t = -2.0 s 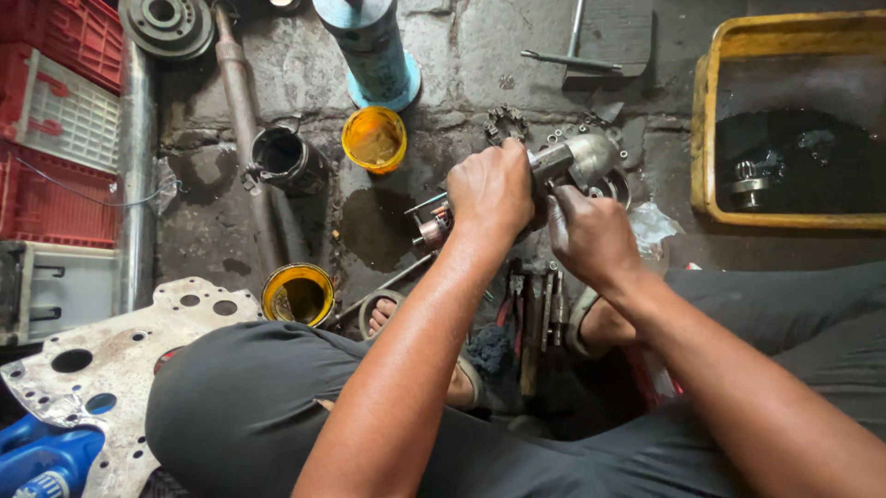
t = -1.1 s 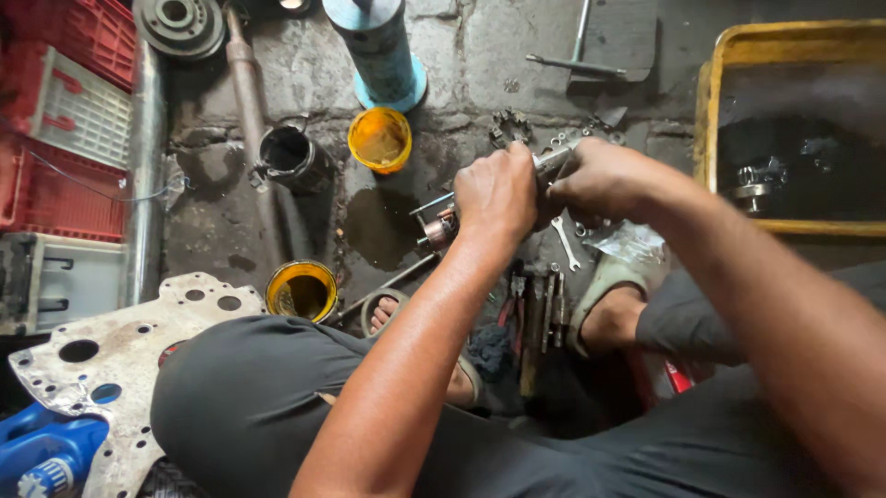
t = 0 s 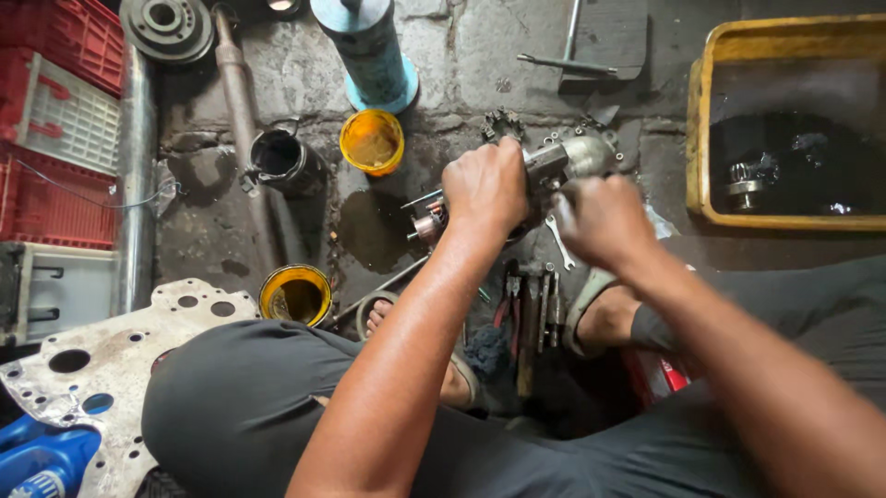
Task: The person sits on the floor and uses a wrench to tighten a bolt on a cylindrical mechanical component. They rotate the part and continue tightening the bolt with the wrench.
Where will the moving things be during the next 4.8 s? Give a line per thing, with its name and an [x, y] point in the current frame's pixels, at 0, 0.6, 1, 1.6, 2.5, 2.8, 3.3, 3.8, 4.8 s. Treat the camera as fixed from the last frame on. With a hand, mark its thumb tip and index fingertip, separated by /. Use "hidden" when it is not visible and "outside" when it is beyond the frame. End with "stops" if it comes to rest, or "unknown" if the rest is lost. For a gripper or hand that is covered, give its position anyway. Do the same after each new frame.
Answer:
left hand: [507, 177]/[505, 163] [507, 187]/[504, 168] [506, 186]/[503, 169] [517, 206]/[497, 175] [502, 190]/[504, 168] stops
right hand: [553, 199]/[565, 201] [544, 204]/[548, 206] [544, 211]/[547, 208] [550, 207]/[551, 211] [544, 212]/[557, 224] [546, 218]/[552, 220] [546, 204]/[548, 214] [542, 208]/[547, 210] [545, 218]/[550, 219]

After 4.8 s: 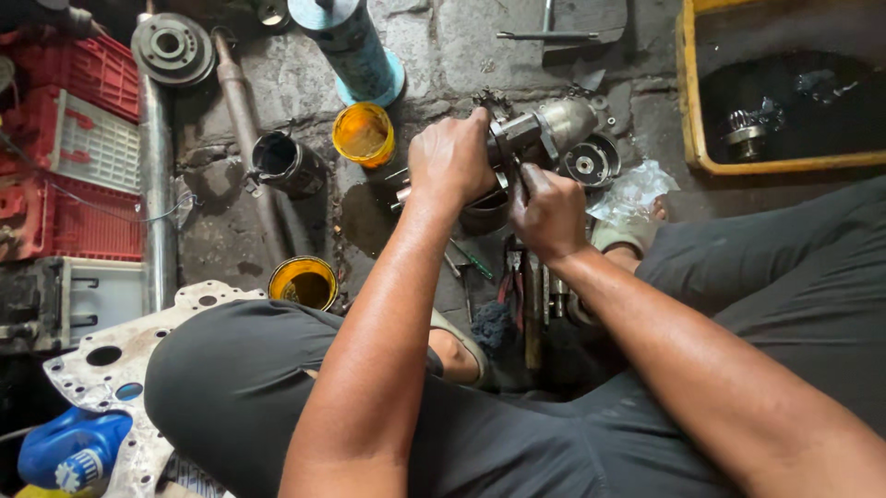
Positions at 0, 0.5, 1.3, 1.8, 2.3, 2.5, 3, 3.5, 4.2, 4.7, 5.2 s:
right hand: [515, 179]/[520, 180] [517, 168]/[520, 174] [521, 169]/[526, 165] [520, 164]/[529, 177] [515, 173]/[515, 168] [520, 170]/[518, 176] [514, 170]/[516, 171] [523, 170]/[529, 173] [515, 171]/[516, 173] [529, 160]/[535, 159] [513, 169]/[514, 162]

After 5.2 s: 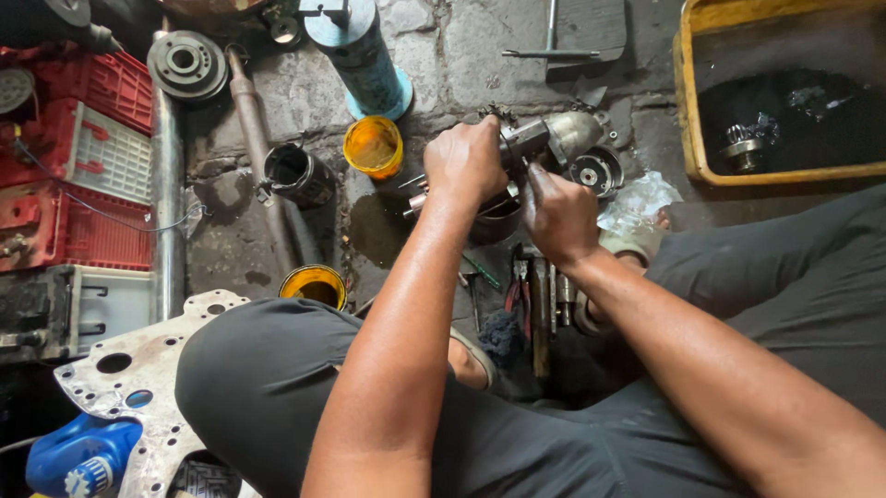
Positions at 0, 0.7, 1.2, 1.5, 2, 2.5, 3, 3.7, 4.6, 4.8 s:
right hand: [527, 181]/[527, 174] [536, 166]/[548, 164] [527, 180]/[527, 177] [522, 176]/[528, 181] [527, 187]/[530, 174] [526, 192]/[525, 173] [526, 178]/[537, 183] [531, 194]/[525, 179] [528, 187]/[545, 192] [543, 176]/[562, 186]

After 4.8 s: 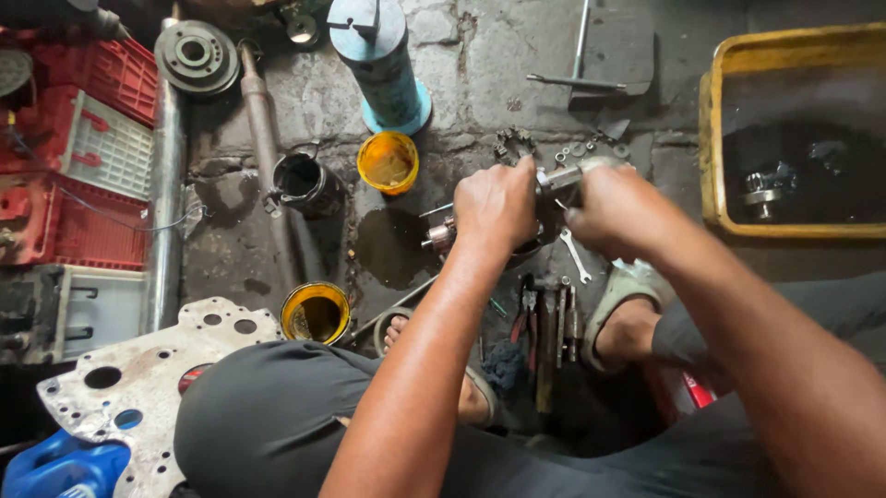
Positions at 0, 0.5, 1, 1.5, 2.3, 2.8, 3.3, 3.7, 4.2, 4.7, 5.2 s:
small steel wrench: [562, 206] [563, 221] [563, 222] [561, 214] [587, 200] [567, 230] [563, 230] [562, 229] [558, 221] [579, 194] [560, 219]
left hand: [524, 205]/[521, 180] [527, 215]/[521, 181] [525, 209]/[521, 180] [525, 208]/[521, 180] [518, 207]/[517, 188] stops
right hand: [575, 216]/[594, 227] [560, 242]/[562, 240] [560, 250]/[559, 236] [558, 234]/[562, 233] [595, 227]/[599, 222] [565, 253]/[568, 232] [564, 256]/[567, 233] [560, 254]/[563, 234] [560, 240]/[559, 241] [591, 210]/[598, 206] [563, 239]/[561, 221]

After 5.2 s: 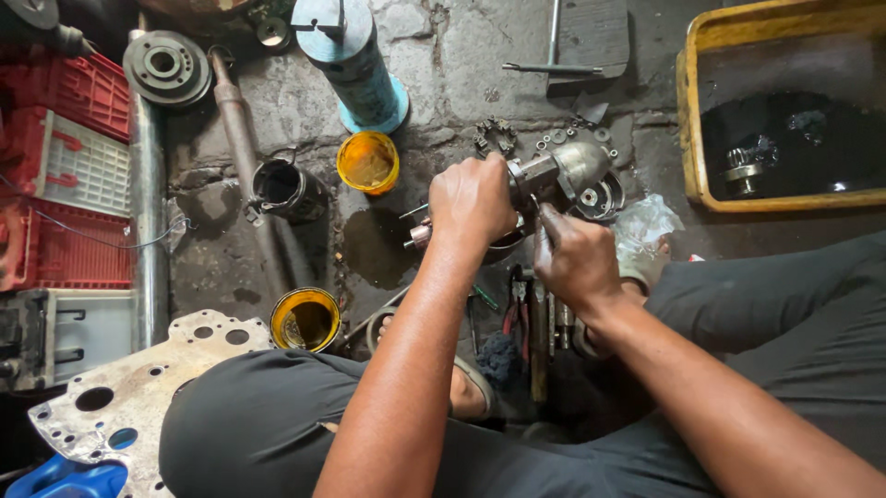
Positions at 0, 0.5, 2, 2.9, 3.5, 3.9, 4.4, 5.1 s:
small steel wrench: [537, 205] hidden [598, 190] [542, 213] [542, 215] [547, 212] [554, 177] [547, 198]
left hand: [497, 201]/[491, 182] [499, 196]/[493, 181] [519, 212]/[490, 180] [493, 212]/[484, 189] [493, 214]/[487, 193] [496, 206]/[489, 188] stops
right hand: [541, 226]/[538, 207] [555, 209]/[565, 214] [578, 187]/[579, 182] [564, 234]/[546, 223] [558, 238]/[541, 228] [549, 206]/[544, 210] [584, 134]/[570, 130] [557, 252]/[561, 208]

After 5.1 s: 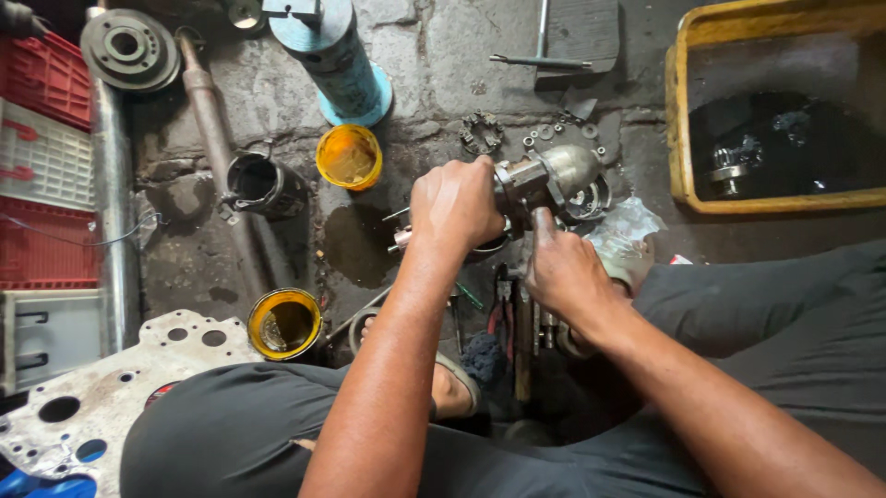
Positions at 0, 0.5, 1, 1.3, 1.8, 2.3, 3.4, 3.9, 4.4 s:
small steel wrench: [535, 198] [531, 209] [502, 296] [491, 331] hidden hidden [528, 200] [555, 181] [529, 202]
right hand: [545, 251]/[549, 206] [535, 230]/[529, 216] [524, 222]/[521, 220] [523, 283]/[529, 289] [493, 321]/[490, 322] [516, 285]/[503, 278] [539, 220]/[530, 206] [553, 194]/[561, 188] [536, 223]/[527, 208]

